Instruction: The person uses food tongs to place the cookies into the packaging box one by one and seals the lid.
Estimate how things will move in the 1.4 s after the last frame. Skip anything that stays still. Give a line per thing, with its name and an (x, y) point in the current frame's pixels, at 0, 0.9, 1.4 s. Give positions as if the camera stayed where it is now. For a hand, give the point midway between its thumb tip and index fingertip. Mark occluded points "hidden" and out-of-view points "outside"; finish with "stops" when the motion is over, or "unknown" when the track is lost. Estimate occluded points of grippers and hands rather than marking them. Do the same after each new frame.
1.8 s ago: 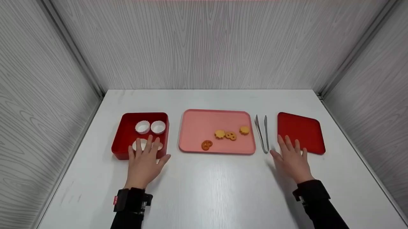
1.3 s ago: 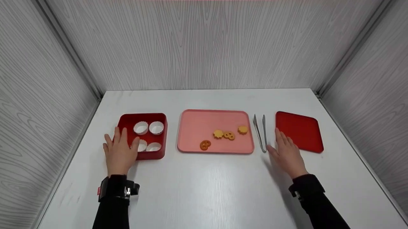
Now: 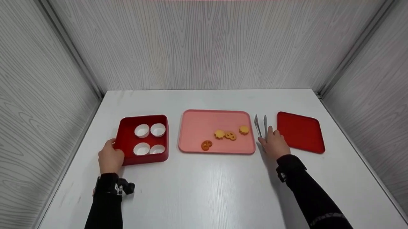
red square packaging box: (142, 139) (141, 141) (148, 147)
white paper cup: (157, 149) (156, 151) (163, 163)

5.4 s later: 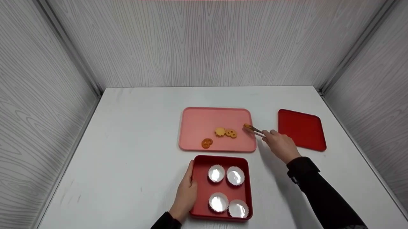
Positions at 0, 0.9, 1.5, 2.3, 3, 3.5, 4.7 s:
metal food tongs: (256, 132) (255, 147) (250, 171) (247, 171) (248, 171) (252, 150) (242, 139)
round scalloped cookie: (247, 127) (241, 140) (236, 169) stops
right hand: (260, 134) (263, 151) (257, 171) (254, 172) (257, 170) (260, 154) (247, 140)

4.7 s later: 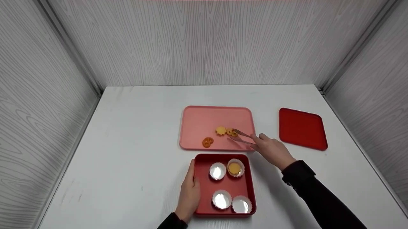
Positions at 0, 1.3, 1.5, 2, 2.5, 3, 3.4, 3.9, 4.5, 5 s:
metal food tongs: (244, 138) (242, 134) (241, 133) (242, 131) (244, 133) (247, 135) (246, 136) (238, 145) (236, 166) (233, 169)
golden pretzel-shaped cookie: (232, 132) (232, 131) (232, 129) (232, 127) (233, 128) (234, 129) (232, 130) (222, 140) (218, 162) (217, 168)
right hand: (248, 139) (248, 136) (248, 135) (250, 133) (252, 134) (257, 137) (258, 138) (250, 147) (246, 163) (246, 167)

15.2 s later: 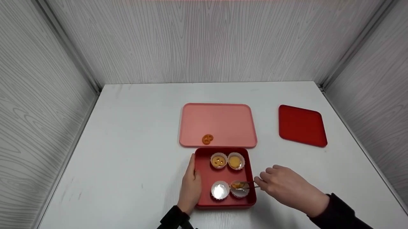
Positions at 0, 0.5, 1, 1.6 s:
flower-shaped cookie: (237, 186) (236, 178) stops
white paper cup: (240, 189) (238, 178) stops

